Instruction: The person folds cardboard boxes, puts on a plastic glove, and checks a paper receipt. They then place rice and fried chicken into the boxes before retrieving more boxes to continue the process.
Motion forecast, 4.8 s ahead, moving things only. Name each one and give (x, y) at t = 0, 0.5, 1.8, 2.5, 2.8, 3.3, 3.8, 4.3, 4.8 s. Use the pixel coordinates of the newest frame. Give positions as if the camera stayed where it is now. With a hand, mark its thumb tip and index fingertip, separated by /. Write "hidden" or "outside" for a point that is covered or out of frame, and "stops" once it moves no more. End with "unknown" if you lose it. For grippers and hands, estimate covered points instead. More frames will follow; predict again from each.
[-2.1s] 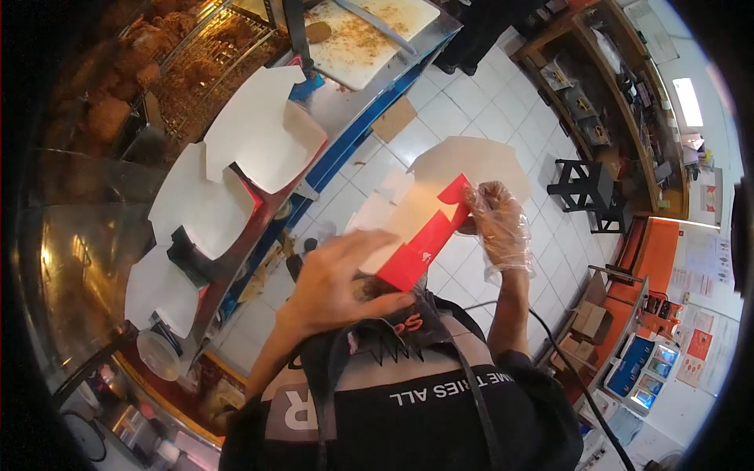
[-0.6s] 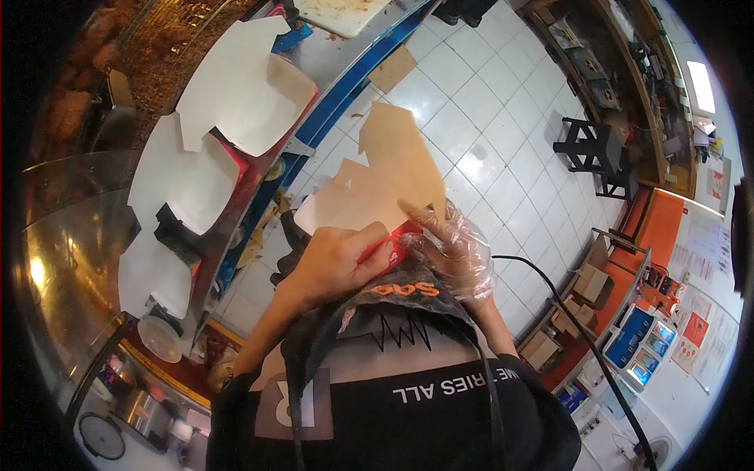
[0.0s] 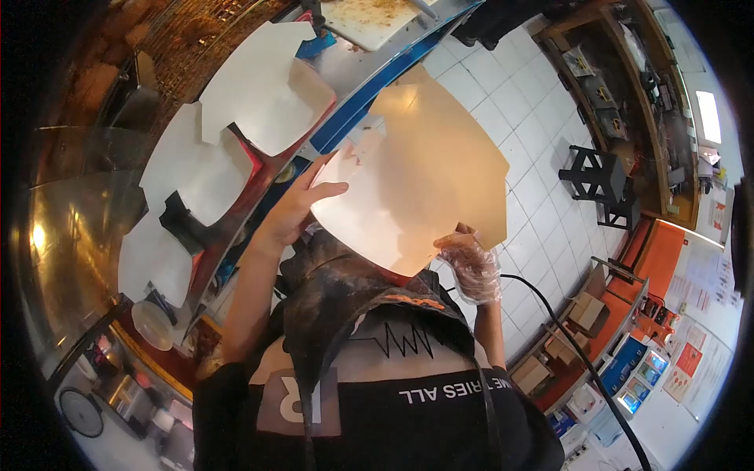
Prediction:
red and white cardboard box: (401, 188) (413, 194) (403, 224) (394, 163) (387, 125) (393, 75) (404, 96) (407, 113) (369, 129)
left hand: (342, 184)/(347, 157) (343, 192)/(375, 156) (367, 212)/(348, 190) (322, 175)/(316, 168) (332, 132)/(327, 146) (332, 105)/(338, 98) (356, 121)/(362, 114) (395, 159)/(394, 156) (367, 176)/(361, 185)
right hand: (440, 251)/(441, 242) (437, 173)/(447, 138) (392, 216)/(395, 179) (458, 183)/(472, 165) (458, 130)/(447, 124) (469, 37)/(448, 27) (468, 70)/(460, 51) (431, 127)/(438, 112) (387, 147)/(399, 123)

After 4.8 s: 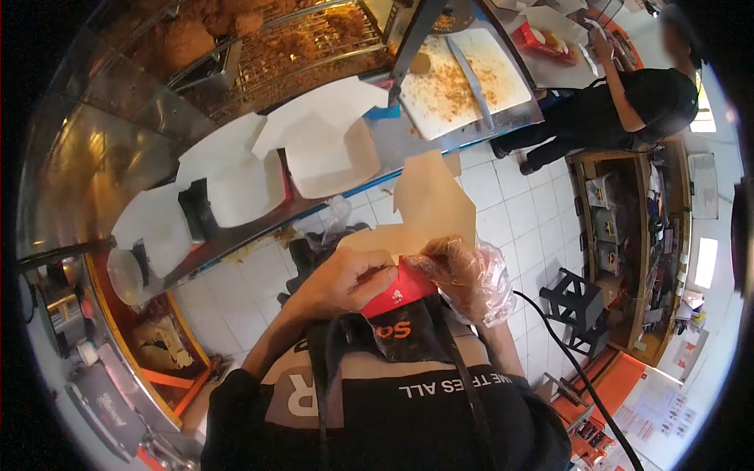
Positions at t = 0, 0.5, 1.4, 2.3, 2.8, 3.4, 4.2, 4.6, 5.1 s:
red and white cardboard box: (406, 241) (342, 261) (477, 199) (415, 144) (409, 136) (396, 121) stops
red and white cardboard box: (324, 141) (324, 141) (324, 141) (314, 148) stops
left hand: (390, 277)/(381, 279) (355, 279)/(364, 265) (335, 223)/(330, 202) (298, 211)/(303, 201) (298, 215)/(300, 204) (304, 209)/(307, 200) (273, 346)/(245, 329) (178, 397)/(166, 395) (110, 375)/(106, 375)
right hand: (414, 263)/(431, 248) (388, 291)/(387, 272) (480, 244)/(479, 237) (444, 150)/(447, 144) (431, 144)/(441, 138) (435, 136)/(441, 125) (251, 253)/(261, 215) (128, 378)/(115, 354) (68, 356)/(56, 324)

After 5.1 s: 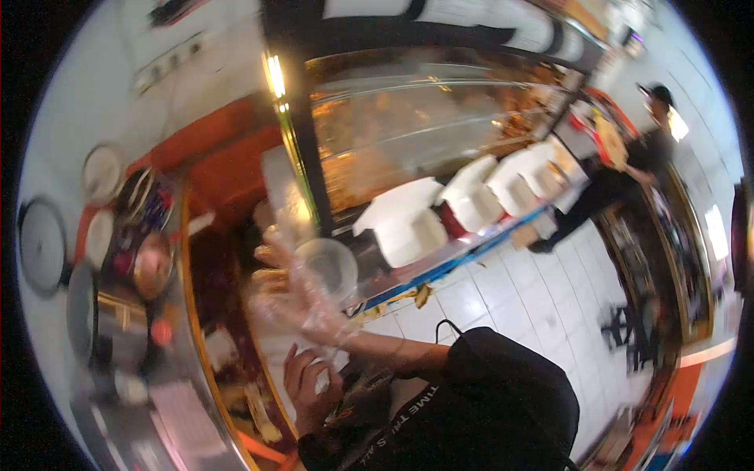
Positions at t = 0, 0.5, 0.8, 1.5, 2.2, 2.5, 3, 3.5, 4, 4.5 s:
fried chicken piece: hidden hidden hidden hidden (590, 199) (591, 179) (592, 141) (557, 104) hidden hidden
left hand: (329, 369)/(325, 364) (293, 392)/(290, 385) (361, 365)/(359, 361) (541, 243)/(540, 246) (567, 197)/(565, 204) (570, 191)/(571, 200) (560, 201)/(556, 203) (477, 214)/(462, 212) (401, 141)/(355, 159) (435, 151)/(381, 150)
right hand: (264, 305)/(276, 237) (293, 314)/(339, 271) (453, 322)/(491, 294) (681, 231)/(686, 230) (595, 204)/(588, 193) (591, 201)/(586, 195) (594, 148)/(590, 135) (554, 116)/(556, 105) (554, 114)/(556, 102) (475, 139)/(476, 110)

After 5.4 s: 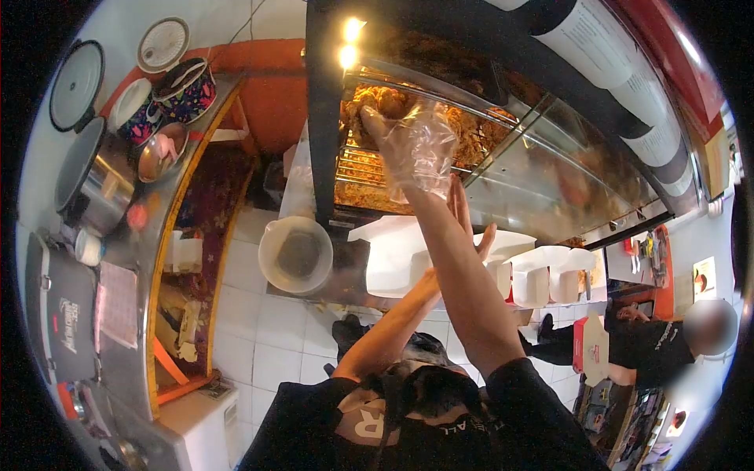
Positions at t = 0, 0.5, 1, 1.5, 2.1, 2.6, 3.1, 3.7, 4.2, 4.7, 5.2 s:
fried chicken piece: hidden (434, 112) (552, 260) (618, 338) (603, 327) hidden hidden hidden hidden hidden hidden
sliding glass door: (542, 171) (546, 175) (541, 182) (541, 182) (541, 182) (504, 165) (513, 171) (513, 171) (513, 171) (513, 171) hidden
left hand: (496, 227)/(456, 184) (498, 231)/(459, 189) (515, 271)/(492, 233) (576, 335)/(573, 343) (594, 316)/(589, 320) (574, 253)/(573, 229) (486, 264)/(480, 235) (525, 236)/(522, 198) (311, 361)/(280, 357) (150, 318)/(135, 309) (125, 225)/(111, 219)
right hand: (368, 113)/(421, 106) (414, 120)/(446, 121) (613, 268)/(588, 238) (621, 344)/(628, 328) (636, 333)/(639, 322) (652, 324)/(663, 302) (600, 218)/(623, 219) (605, 234)/(616, 227) (619, 247)/(625, 229) (112, 268)/(116, 212) (110, 103)/(122, 91)

